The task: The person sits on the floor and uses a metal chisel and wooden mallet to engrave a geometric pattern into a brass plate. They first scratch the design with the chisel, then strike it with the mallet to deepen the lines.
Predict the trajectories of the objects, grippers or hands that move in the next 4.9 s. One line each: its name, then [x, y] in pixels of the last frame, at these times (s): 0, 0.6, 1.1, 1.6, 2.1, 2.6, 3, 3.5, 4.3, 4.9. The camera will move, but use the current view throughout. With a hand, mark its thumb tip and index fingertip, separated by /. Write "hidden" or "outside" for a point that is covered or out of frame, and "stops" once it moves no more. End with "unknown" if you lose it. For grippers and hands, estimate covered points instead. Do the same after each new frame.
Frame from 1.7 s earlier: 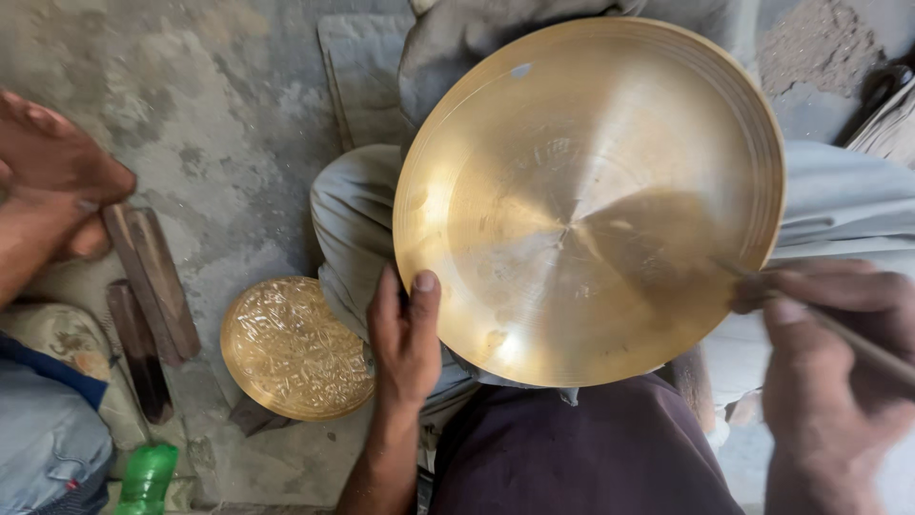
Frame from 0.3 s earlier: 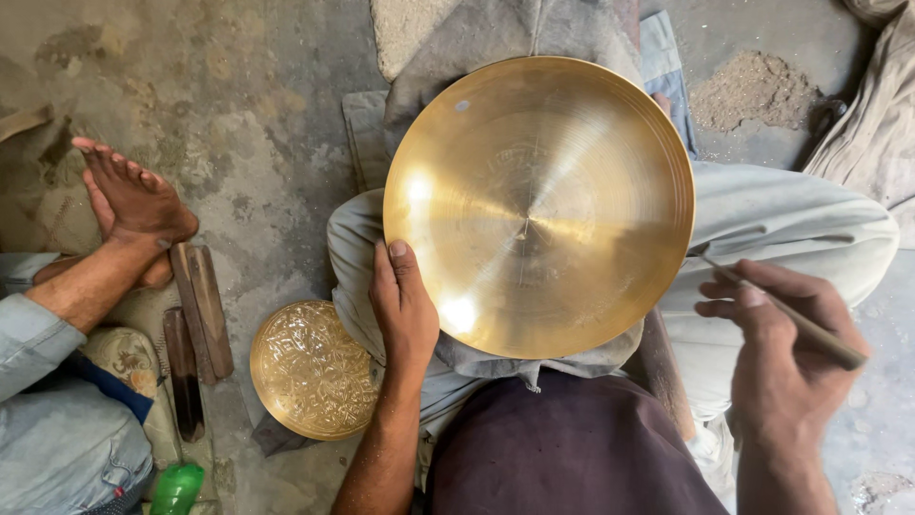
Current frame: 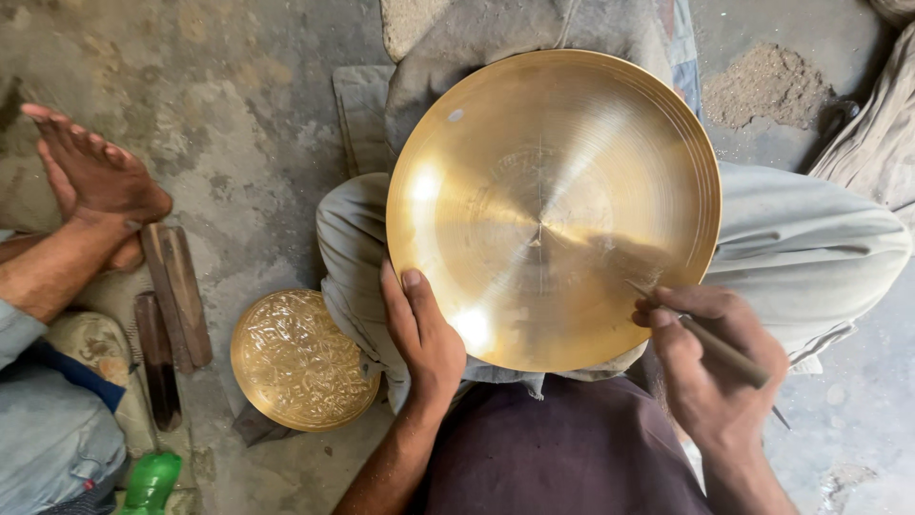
large brass plate: [552, 212] [561, 209] [559, 210] [560, 210] [566, 209] [567, 212] [568, 212] stops
metal chisel: [703, 338] [618, 297] [614, 299] [606, 316] [597, 332] [587, 342] [588, 349] [622, 277] [581, 271] [581, 281]
left hand: [412, 270]/[403, 238] [417, 281]/[386, 243] [417, 279]/[382, 240] [416, 277]/[377, 239] [418, 278]/[380, 246] stops
right hand: [669, 312]/[666, 297] [590, 276]/[604, 268] [585, 274]/[595, 267] [577, 288]/[586, 285] [568, 299]/[575, 297] [559, 307]/[562, 306] [557, 318]/[561, 315] [589, 272]/[587, 261] [545, 272]/[550, 261] [551, 288]/[550, 282]

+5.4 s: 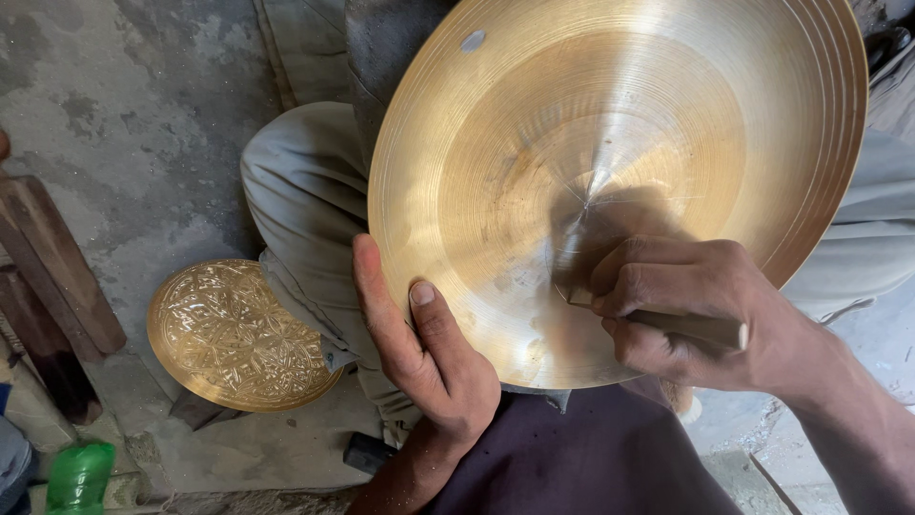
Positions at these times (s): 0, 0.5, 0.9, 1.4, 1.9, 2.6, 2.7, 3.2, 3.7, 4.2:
large brass plate: [615, 177] [608, 172] [614, 206] outside [777, 215] [625, 236] stops
metal chisel: [665, 320] [668, 320] [868, 190] hidden hidden [668, 397] [677, 401] [642, 471] [768, 509] [814, 283]
white rope: hidden hidden hidden hidden hidden [521, 336] [524, 342] [603, 493] [603, 464] [622, 353]
left hand: [422, 295]/[363, 242] [422, 294]/[364, 242] [361, 226]/[348, 159] [432, 263]/[429, 210] [384, 280]/[355, 239] [551, 325]/[556, 303] [578, 317]/[595, 284] outside [502, 454]/[503, 441] [418, 357]/[419, 344]
right hand: [616, 340]/[609, 325] [640, 332]/[629, 312] [853, 142]/[848, 114] outside outside/[912, 253] [631, 429]/[644, 412] [642, 429]/[655, 416] [623, 498]/[632, 482] outside/[711, 486] [815, 328]/[833, 311]

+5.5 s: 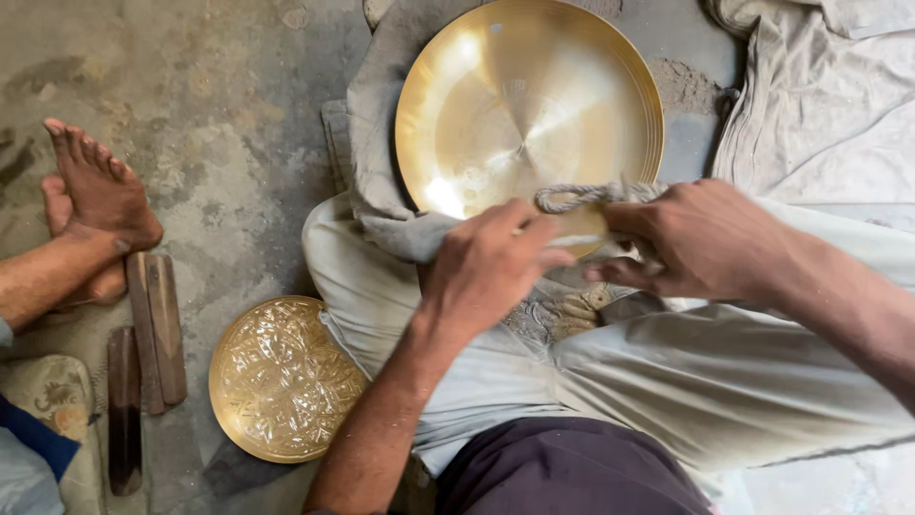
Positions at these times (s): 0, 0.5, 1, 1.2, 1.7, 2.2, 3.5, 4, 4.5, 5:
large brass plate: [529, 129] [529, 136] [517, 118] [512, 116] [503, 110] stops
metal chisel: hidden [698, 94] [699, 36] [681, 31] [683, 180] [708, 155] [451, 419] [466, 351] [387, 345] [343, 330]
grey cloth: [383, 172] [375, 92] outside outside [385, 227] [491, 276] [550, 230] stops
white rope: [593, 196] [549, 211] [560, 186] [558, 181] [573, 258] [522, 230] [552, 219] stops
left hand: [570, 261]/[557, 228] [480, 153]/[470, 140] outside outside [522, 278]/[509, 265] [414, 260]/[392, 218] [293, 329]/[305, 307] [456, 353]/[473, 349] [393, 354]/[391, 335] [366, 333]/[330, 312]
right hand: [606, 271]/[621, 238] [610, 127]/[647, 126] [614, 72]/[626, 81] [603, 65]/[621, 62] [588, 193]/[613, 184] [603, 198]/[639, 176] [463, 459]/[462, 447] [521, 404]/[509, 369] [532, 275]/[526, 234] [544, 274]/[529, 257]

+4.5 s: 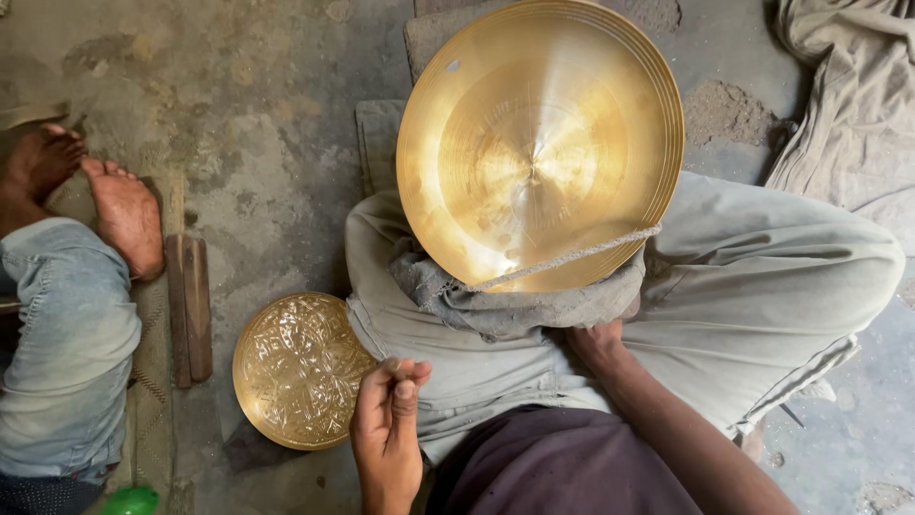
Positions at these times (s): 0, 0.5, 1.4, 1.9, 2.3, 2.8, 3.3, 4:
metal chisel: [400, 372] [359, 360] [523, 146] [539, 141] [554, 135] [574, 128] [587, 133] [598, 143]
wooden mallet stick: hidden hidden [797, 271] [716, 4] [665, 61] [695, 62] [788, 74] hidden
left hand: [405, 383]/[406, 361] [381, 366]/[349, 339] [550, 161]/[530, 151] [569, 155]/[547, 141] [578, 151]/[553, 143] [589, 148]/[570, 125] [598, 160]/[582, 128] [604, 172]/[595, 137]
right hand: [551, 303]/[550, 261] [564, 306]/[550, 286] [775, 342]/[815, 301] [729, 82]/outside [778, 56]/[729, 0] [782, 81]/[764, 14] [796, 121]/[759, 68] unknown

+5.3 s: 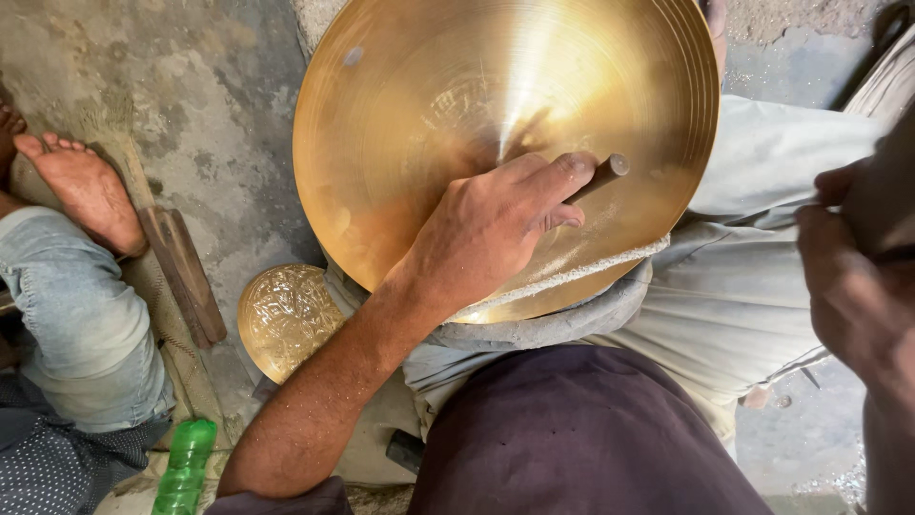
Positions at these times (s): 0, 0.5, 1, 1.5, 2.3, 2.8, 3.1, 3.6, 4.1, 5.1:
large brass plate: [505, 136] [505, 136] [505, 136] [505, 136] [505, 136] [505, 136] [505, 136] [514, 151] [505, 144] [485, 152]
metal chisel: [596, 180] [603, 183] [593, 193] [588, 205] [582, 209] [484, 230] [275, 310] [342, 281] [355, 293] [366, 279]
wooden mallet stick: [884, 193] [773, 178] [853, 192] [850, 229] [748, 216] [855, 310] [809, 359] [795, 371] [839, 321] [884, 273]
left hand: [567, 211]/[586, 165] [565, 214]/[588, 166] [560, 224]/[580, 179] [553, 229]/[576, 192] [548, 231]/[569, 195] [493, 245]/[480, 222] [307, 302]/[275, 295] [374, 288]/[355, 268] [388, 297]/[365, 282] [408, 276]/[372, 264]
right hand: [834, 225]/[829, 184] [833, 234]/[837, 201] [795, 254]/[814, 236] [789, 279]/[806, 260] [777, 312]/[791, 289] [806, 326]/[810, 302] [838, 288]/[819, 279] [823, 298]/[817, 283] [805, 295]/[828, 289] [810, 283]/[834, 284]

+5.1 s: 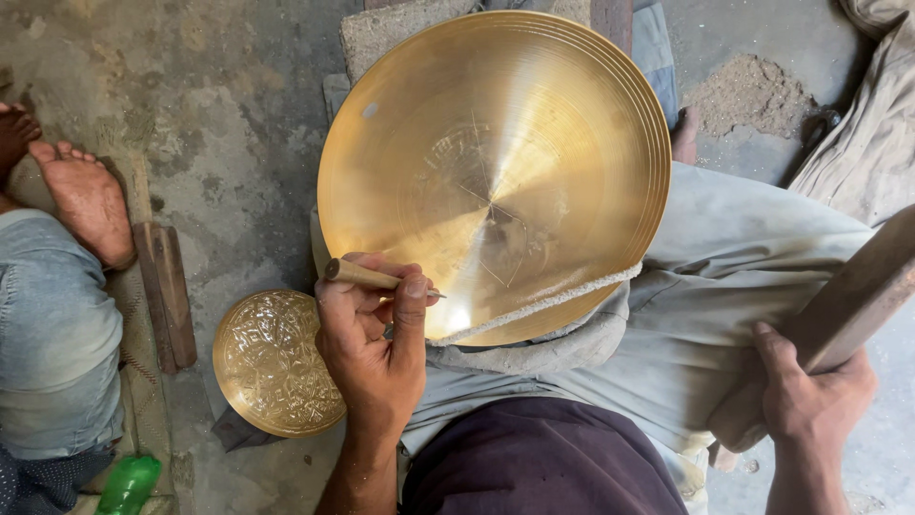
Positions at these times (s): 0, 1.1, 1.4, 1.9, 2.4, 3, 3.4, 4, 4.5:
metal chisel: [379, 280] [366, 270] [363, 281] [454, 189] [475, 189] [468, 182] [466, 195] [447, 197] [442, 207]
wooden mallet stick: [829, 329] [809, 338] [806, 337] [817, 308] [599, 148] [587, 119] [569, 127] [545, 138] [523, 149]
left hand: [417, 281]/[386, 268] [404, 273]/[371, 251] [397, 281]/[366, 260] [474, 214]/[448, 172] [485, 212]/[463, 168] [484, 210]/[455, 168] [483, 214]/[449, 174] [470, 221]/[435, 184] [467, 225]/[431, 189]
right hand: [769, 335]/[789, 339] [769, 335]/[790, 331] [767, 334]/[793, 331] [770, 321]/[782, 311] [712, 174]/[697, 98] [673, 154]/[640, 70] unknown

